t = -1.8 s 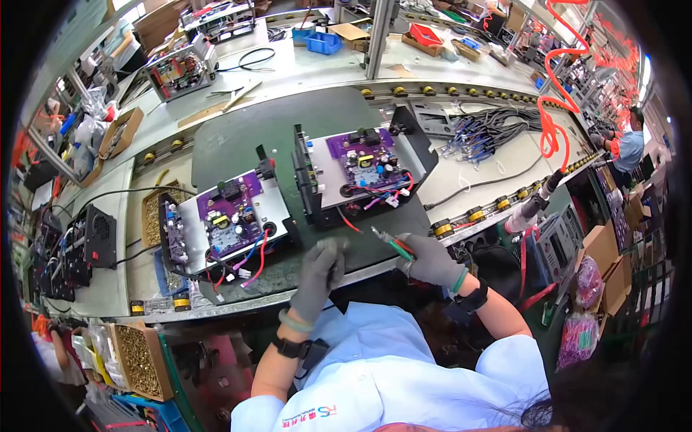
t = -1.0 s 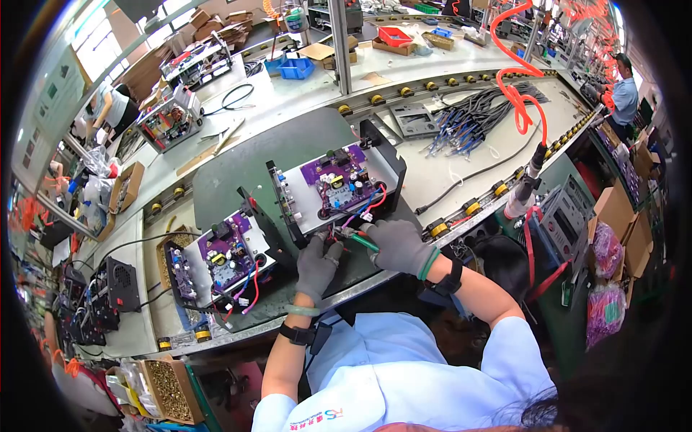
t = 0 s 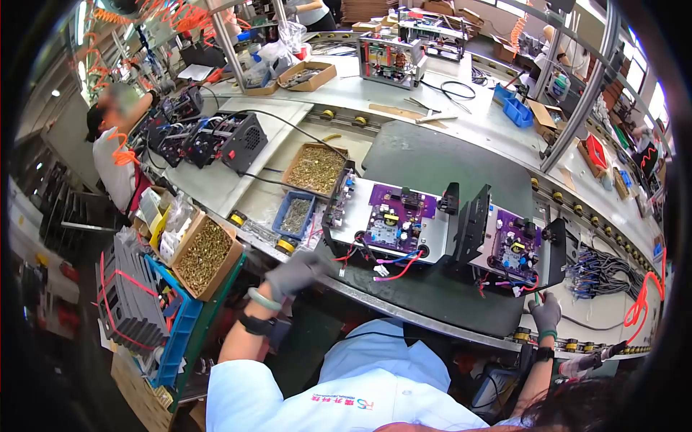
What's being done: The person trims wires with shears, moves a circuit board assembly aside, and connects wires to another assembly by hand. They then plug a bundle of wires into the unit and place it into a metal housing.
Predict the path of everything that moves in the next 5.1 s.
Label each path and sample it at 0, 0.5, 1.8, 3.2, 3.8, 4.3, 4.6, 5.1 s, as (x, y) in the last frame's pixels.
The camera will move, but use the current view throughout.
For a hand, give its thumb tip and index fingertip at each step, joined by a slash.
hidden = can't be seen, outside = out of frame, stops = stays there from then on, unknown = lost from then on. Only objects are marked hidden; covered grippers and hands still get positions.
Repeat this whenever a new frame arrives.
green and red handled shears: (537, 298) (566, 282) hidden hidden hidden hidden hidden hidden
metal chassis with purple circuit board: (394, 221) (391, 220) (454, 237) stops
left hand: (332, 267)/(333, 267) (339, 266)/(319, 230) (421, 197)/(427, 169) (433, 214)/(438, 202) (431, 210)/(438, 202) stops
right hand: (531, 304)/(543, 297) (565, 287)/(575, 277) (483, 224)/(479, 216) (482, 206)/(480, 198) (486, 203)/(483, 196) (489, 218)/(488, 218) stops

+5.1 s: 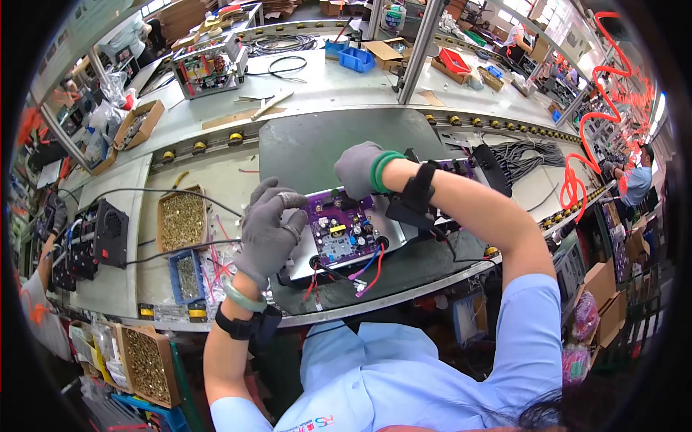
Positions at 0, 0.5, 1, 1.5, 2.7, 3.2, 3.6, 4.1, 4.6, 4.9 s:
left hand: (299, 213)/(301, 201) (318, 315)/(328, 302) (365, 221)/(362, 217) (364, 249)/(359, 221) (365, 291)/(358, 276) (367, 292)/(362, 288) (368, 264)/(353, 262) (366, 232)/(389, 263) (284, 231)/(263, 200) (275, 233)/(257, 201)
right hand: (363, 190)/(363, 185) (372, 277)/(370, 273) (372, 222)/(377, 218) (371, 211)/(375, 211) (360, 222)/(359, 217) (368, 222)/(363, 219) (366, 230)/(349, 225) (380, 240)/(381, 235) (372, 211)/(369, 210) (375, 218)/(370, 214)

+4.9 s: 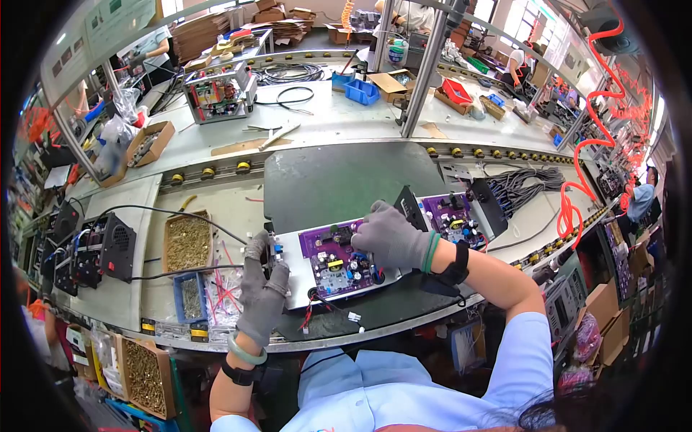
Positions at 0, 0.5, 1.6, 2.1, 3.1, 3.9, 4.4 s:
left hand: (278, 264)/(262, 233) (277, 264)/(265, 237) (337, 326)/(342, 317) (284, 294)/(277, 294) (295, 239)/(292, 244) (291, 242)/(289, 252) (291, 240)/(291, 251)
right hand: (373, 252)/(369, 248) (373, 249)/(371, 246) (355, 334)/(340, 324) (338, 338)/(318, 333) (303, 307)/(306, 303) (307, 299)/(312, 295) (304, 298)/(309, 293)

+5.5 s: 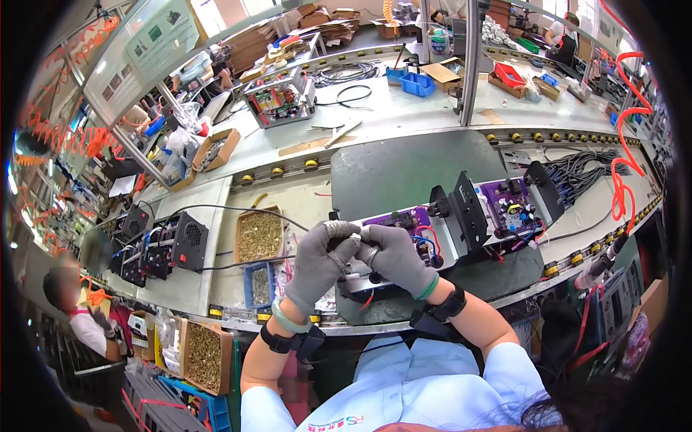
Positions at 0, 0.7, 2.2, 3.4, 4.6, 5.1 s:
left hand: (356, 243)/(357, 231) (347, 248)/(347, 237) (347, 262)/(342, 233) (345, 273)/(339, 233) (283, 270)/(285, 273) (302, 282)/(287, 282)
right hand: (354, 247)/(353, 240) (356, 245)/(353, 250) (354, 241)/(353, 239) (364, 241)/(361, 242) (420, 232)/(416, 220) (424, 228)/(421, 221)

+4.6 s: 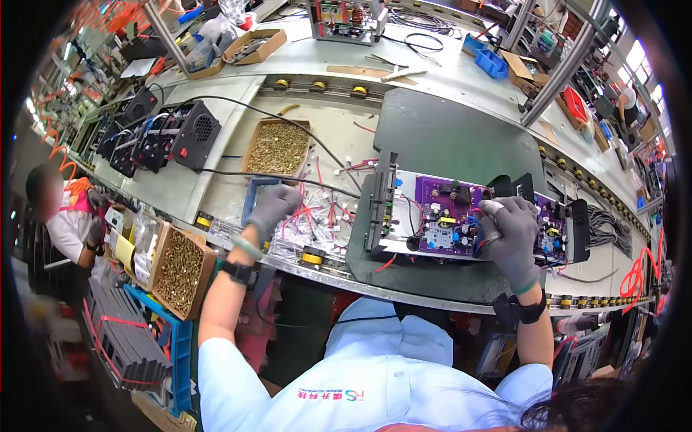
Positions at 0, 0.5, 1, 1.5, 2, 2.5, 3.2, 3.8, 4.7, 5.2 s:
short red wire with connectors: hidden hidden (285, 200) (304, 158) (441, 171) (306, 203) (454, 192) (469, 199) (458, 189) (441, 149)
left hand: (301, 196)/(301, 200) (314, 215)/(295, 209) (290, 211)/(284, 213) (306, 169)/(310, 153) (443, 186)/(447, 176) (311, 208)/(309, 216) (464, 207)/(465, 209) (457, 223)/(447, 211) (460, 219)/(453, 225) (462, 177)/(459, 179)
right hand: (482, 217)/(485, 203) (486, 214)/(487, 207) (487, 216)/(487, 208) (501, 224)/(499, 213) (476, 184)/(459, 185) (492, 213)/(488, 211) (496, 229)/(487, 219) (486, 222)/(484, 215) (507, 209)/(512, 202) (502, 214)/(506, 208)

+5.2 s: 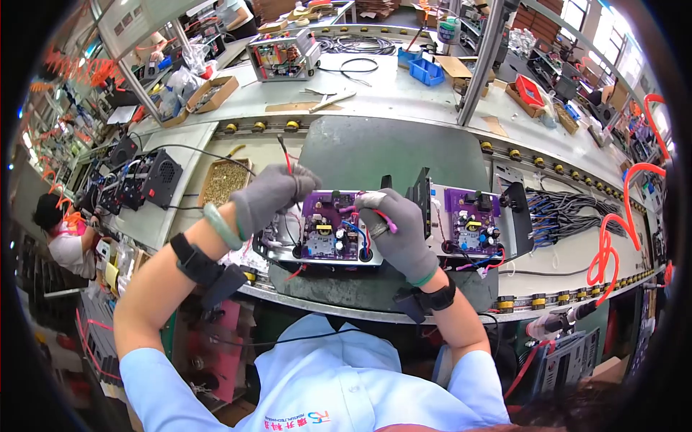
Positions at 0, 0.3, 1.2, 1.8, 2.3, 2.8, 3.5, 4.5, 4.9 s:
short red wire with connectors: (289, 164) (307, 190) (330, 196) (326, 206) (334, 198) (326, 196) (328, 203) (372, 198) (370, 199)
left hand: (314, 184)/(318, 187) (318, 208)/(329, 202) (338, 201)/(340, 206) (329, 214)/(332, 213) (335, 210)/(338, 206) (336, 211)/(337, 210) (338, 216)/(339, 209) (378, 206)/(371, 208) (362, 204)/(360, 204)
right hand: (360, 212)/(359, 205) (366, 222)/(351, 219) (360, 225)/(361, 221) (354, 225)/(354, 222) (350, 202)/(355, 201) (351, 202)/(355, 196) (352, 202)/(356, 198) (389, 208)/(399, 207) (381, 208)/(387, 178)

